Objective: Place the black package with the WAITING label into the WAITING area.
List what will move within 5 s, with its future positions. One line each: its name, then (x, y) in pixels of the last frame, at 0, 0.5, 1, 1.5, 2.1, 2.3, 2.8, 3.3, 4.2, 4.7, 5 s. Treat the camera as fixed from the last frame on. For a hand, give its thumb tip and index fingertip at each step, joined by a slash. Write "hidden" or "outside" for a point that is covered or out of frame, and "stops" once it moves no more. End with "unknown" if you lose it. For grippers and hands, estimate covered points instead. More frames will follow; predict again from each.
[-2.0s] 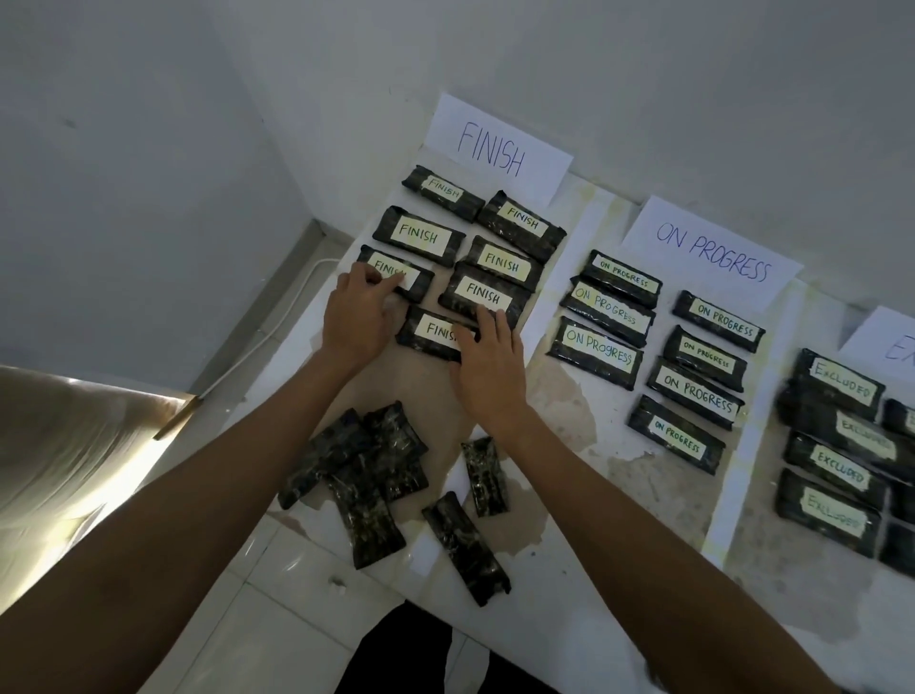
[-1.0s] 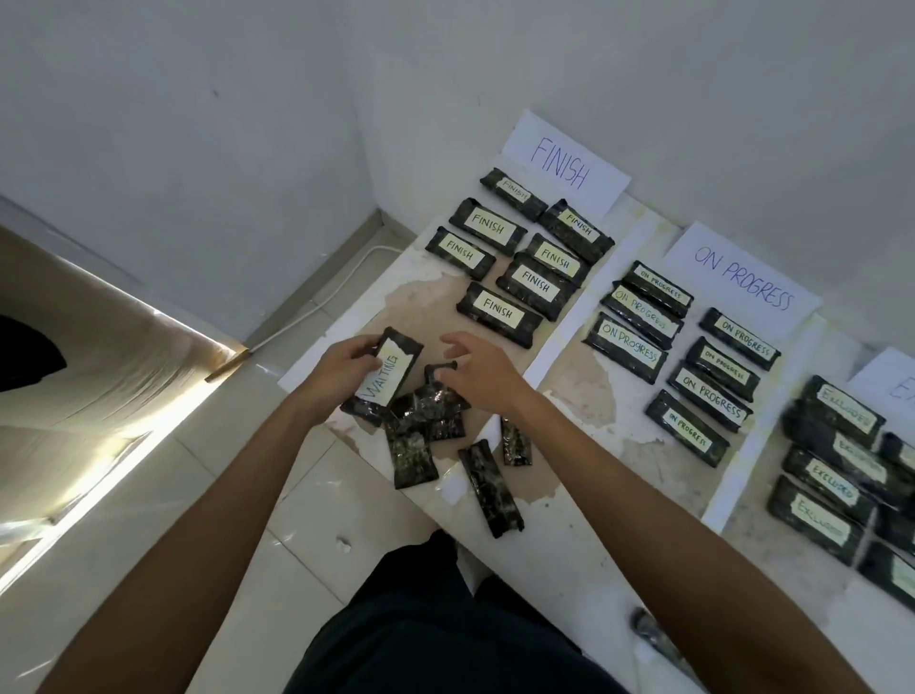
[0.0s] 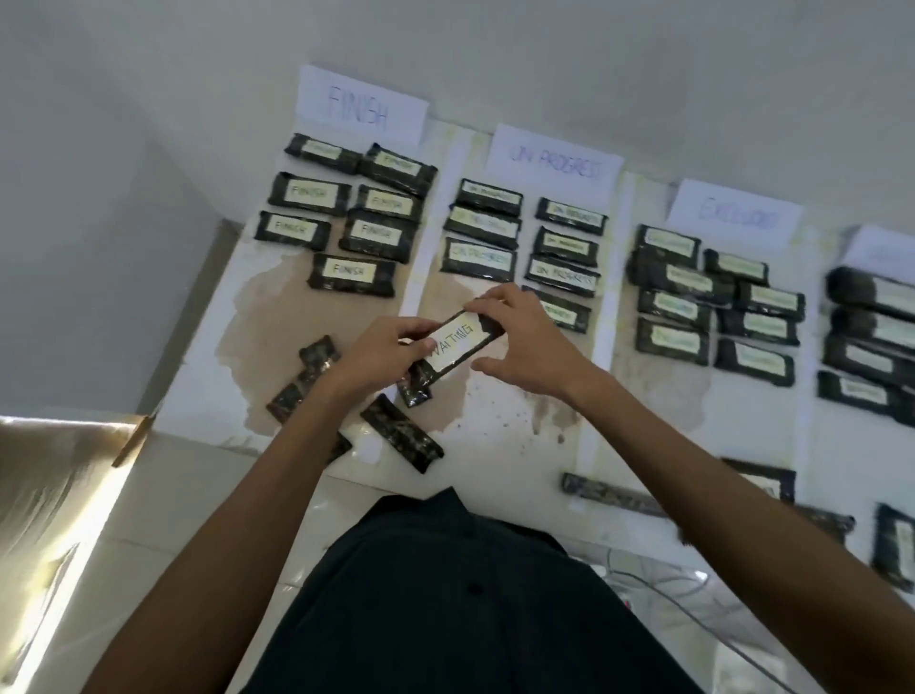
black package labeled WAITING: (456, 343) (634, 396) (806, 439) (841, 431) stops
black package labeled WAITING: (895, 547) (895, 547) (895, 547) (895, 547) (895, 547) (883, 546) (881, 501) (856, 493) (912, 472) (897, 461) (913, 462)
left hand: (431, 338)/(446, 323) (628, 372)/(647, 369) (815, 409)/(809, 396) (826, 422)/(823, 409) (837, 462)/(836, 448) (821, 485)/(817, 472) (871, 494)/(859, 484) (874, 489)/(860, 470) (878, 453)/(892, 438) (877, 452)/(888, 442) (839, 476)/(848, 467)
right hand: (473, 364)/(468, 305) (658, 418)/(653, 364) (837, 464)/(840, 417) (883, 450)/(880, 417) (893, 513)/outside (867, 534)/(909, 525) outside (902, 487)/(911, 475) outside outside (914, 520)/(897, 474)

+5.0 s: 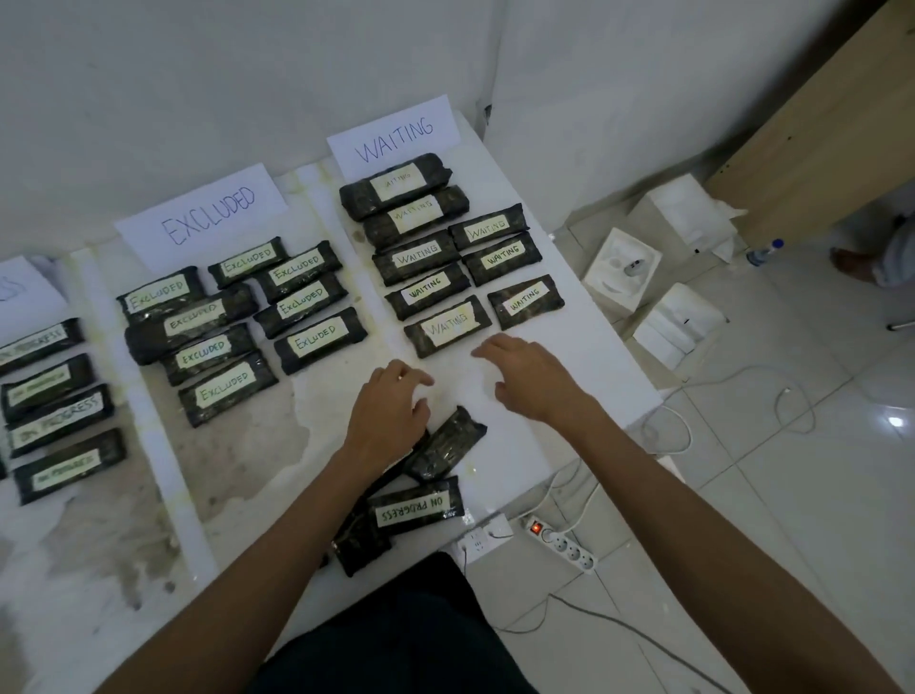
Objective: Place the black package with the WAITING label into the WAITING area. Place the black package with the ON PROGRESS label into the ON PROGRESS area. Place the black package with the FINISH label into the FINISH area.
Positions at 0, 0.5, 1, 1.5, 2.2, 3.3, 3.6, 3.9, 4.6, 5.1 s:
black package labeled ON PROGRESS: (446, 445) (442, 461) (398, 448) (376, 428) (226, 467) outside outside outside stops
left hand: (420, 398)/(428, 379) (388, 460)/(398, 435) (374, 444)/(387, 442) (355, 457)/(355, 426) (193, 477)/(194, 463) outside outside outside outside outside
right hand: (506, 378)/(474, 347) (467, 442)/(444, 430) (423, 447)/(408, 428) (389, 423)/(405, 369) (231, 510)/(219, 440) outside outside outside outside outside

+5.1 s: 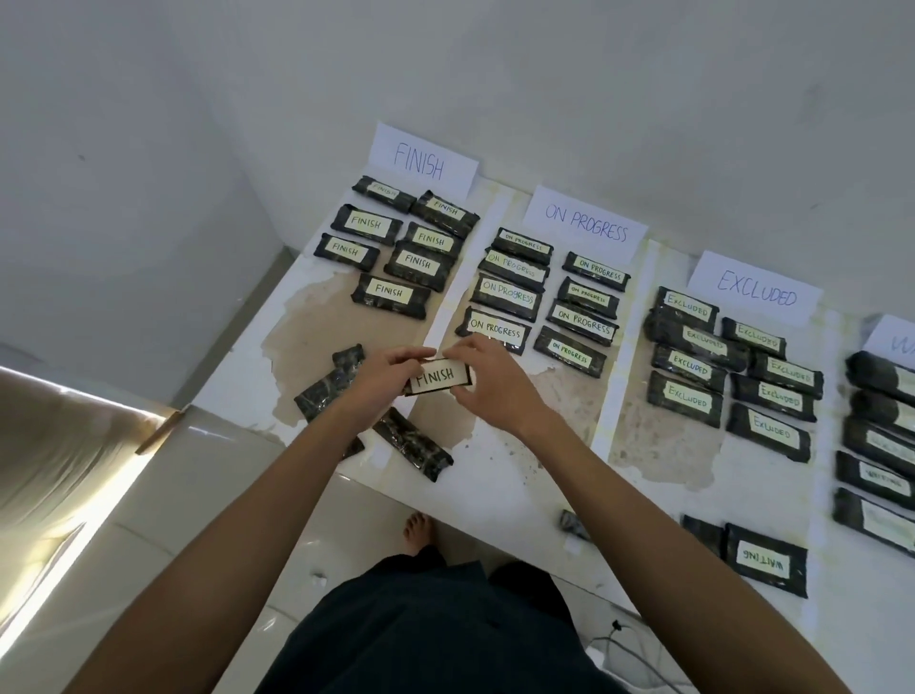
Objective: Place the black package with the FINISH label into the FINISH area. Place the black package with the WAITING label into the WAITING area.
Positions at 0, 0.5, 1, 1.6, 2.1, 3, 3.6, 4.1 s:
small black package labeled FINISH: (437, 376) (358, 302) (320, 276) stops
black package labeled ON PROGRESS: (326, 391) (326, 391) (326, 391) (329, 371) (328, 361) (444, 375) (557, 379) (556, 381)
left hand: (419, 369)/(436, 354) (330, 295)/(321, 280) (303, 283)/(311, 273) (320, 360)/(319, 341) (302, 369)/(301, 348) (416, 366)/(422, 356) (491, 380)/(495, 363) (424, 449)/(439, 417)
right hand: (452, 385)/(446, 351) (373, 312)/(374, 294) (332, 286)/(337, 273) (340, 363)/(330, 342) (351, 351)/(355, 354) (458, 396)/(455, 358) (565, 403)/(572, 370) (506, 414)/(502, 381)

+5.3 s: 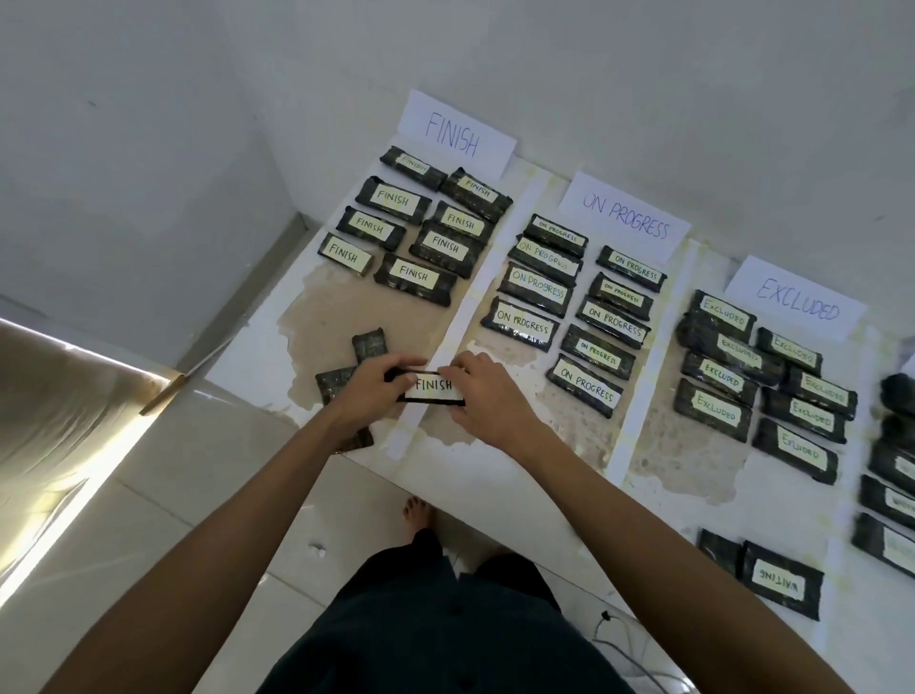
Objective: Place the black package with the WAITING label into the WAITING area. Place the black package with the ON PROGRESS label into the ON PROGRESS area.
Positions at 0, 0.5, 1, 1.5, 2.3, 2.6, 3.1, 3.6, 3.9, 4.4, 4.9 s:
black package labeled FINISH: (429, 385) (400, 311) stops
black package labeled WAITING: (370, 349) (370, 349) (378, 362) (368, 346) (458, 366) (596, 412) (818, 516) (899, 589) (881, 588) stops
black package labeled WAITING: (781, 580) (781, 580) (781, 580) (781, 580) (781, 580) (781, 580) (781, 580) (781, 580) (781, 580) (778, 580) (814, 556)
left hand: (412, 373)/(425, 358) (358, 311)/(350, 291) (398, 354)/(367, 333) (361, 340)/(357, 318) (432, 354)/(426, 329) (569, 392)/(573, 362) (787, 494)/(780, 443) (837, 554)/(847, 520) (827, 556)/(837, 525) (761, 591)/(770, 536) (805, 556)/(791, 539)
right hand: (453, 400)/(443, 368) (413, 323)/(417, 303) (419, 330)/(422, 302) (397, 359)/(400, 336) (466, 393)/(472, 347) (598, 438)/(605, 392) (836, 552)/(834, 502) outside outside/(905, 580) (805, 618)/(798, 558) (811, 592)/(833, 551)

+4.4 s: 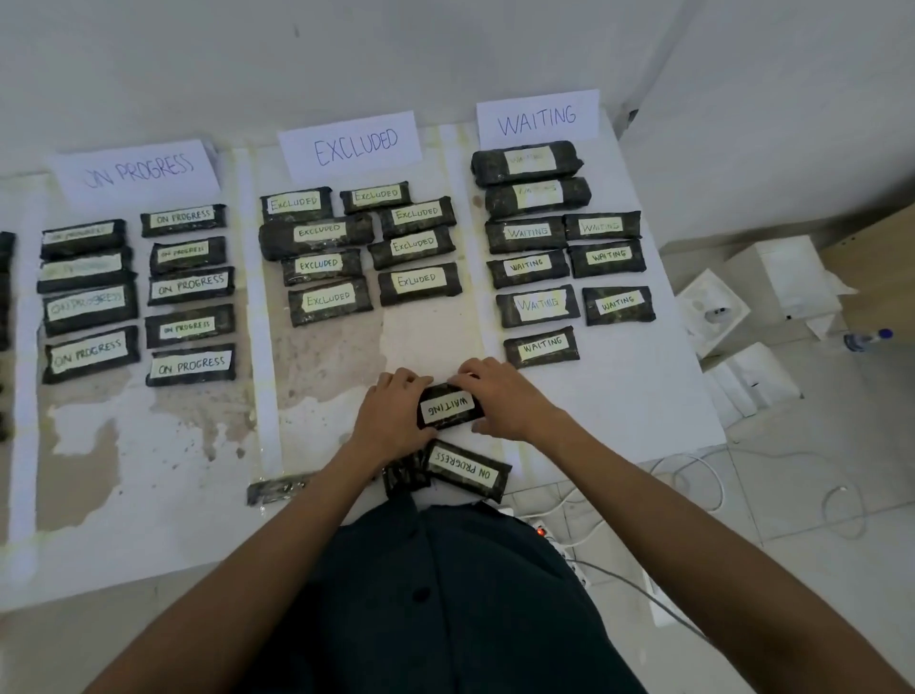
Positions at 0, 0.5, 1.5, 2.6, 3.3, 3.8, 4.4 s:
black package labeled WAITING: (449, 406) (440, 373) (625, 347) stops
black package labeled ON PROGRESS: (466, 469) (466, 469) (466, 469) (466, 469) (429, 442) (329, 441) (146, 432)
left hand: (434, 428)/(428, 375) (425, 381)/(422, 372) (571, 350)/(585, 327) (478, 416)/(492, 396) (414, 445)/(404, 428) (327, 430)/(329, 402) (147, 462)/(141, 403)
right hand: (475, 423)/(452, 377) (438, 409)/(454, 357) (665, 351)/(663, 337) (520, 427)/(520, 402) (418, 474)/(438, 435) (347, 409)/(344, 400) (201, 410)/(211, 390)

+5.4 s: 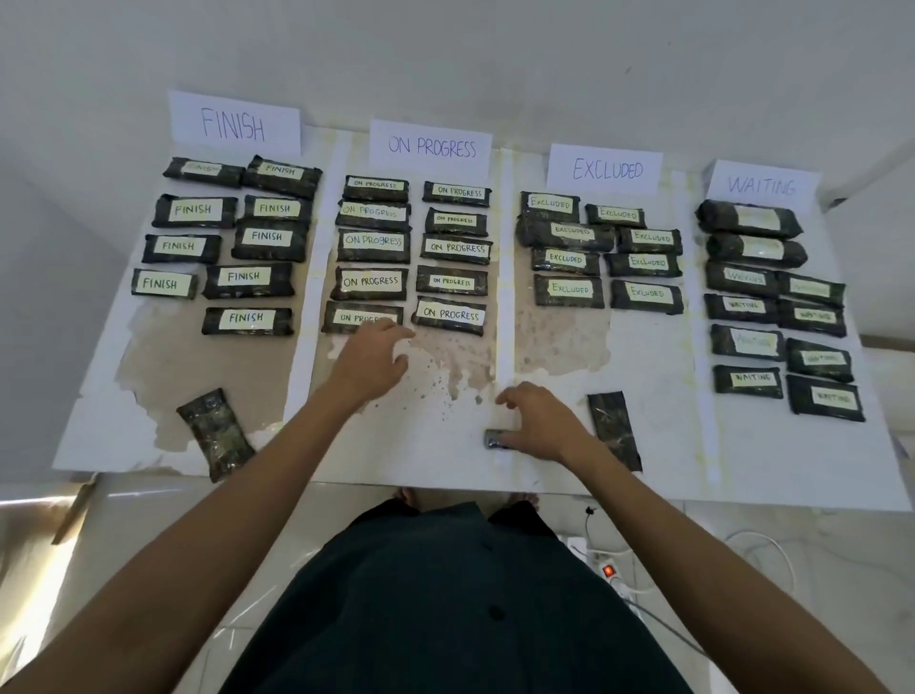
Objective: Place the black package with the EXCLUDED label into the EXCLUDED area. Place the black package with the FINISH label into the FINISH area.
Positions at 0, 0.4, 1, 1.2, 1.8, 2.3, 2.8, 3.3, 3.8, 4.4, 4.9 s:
long thin black package labeled EXCLUDED: (526, 441) (521, 417) (535, 361) (546, 361) (575, 323) (568, 322) (583, 325) stops
black package labeled FINISH: (615, 429) (615, 429) (615, 429) (615, 429) (615, 429) (615, 429) (606, 432) (615, 382) (642, 372) (609, 353) (449, 358)
left hand: (405, 354)/(411, 330) (456, 406)/(461, 386) (486, 385)/(494, 367) (492, 373)/(503, 362) (529, 333)/(537, 313) (522, 337)/(529, 307) (588, 412)/(595, 390) (573, 399)/(585, 370) (608, 366)/(609, 356) (632, 368)/(606, 320) (450, 394)/(440, 331)
right hand: (499, 435)/(499, 402) (511, 425)/(506, 403) (551, 367)/(555, 333) (567, 364)/(582, 329) (600, 335)/(606, 317) (592, 337)/(596, 309) (614, 474)/(592, 411) (649, 420)/(627, 404) (684, 370)/(674, 354) (634, 361)/(627, 356) (476, 344)/(479, 335)

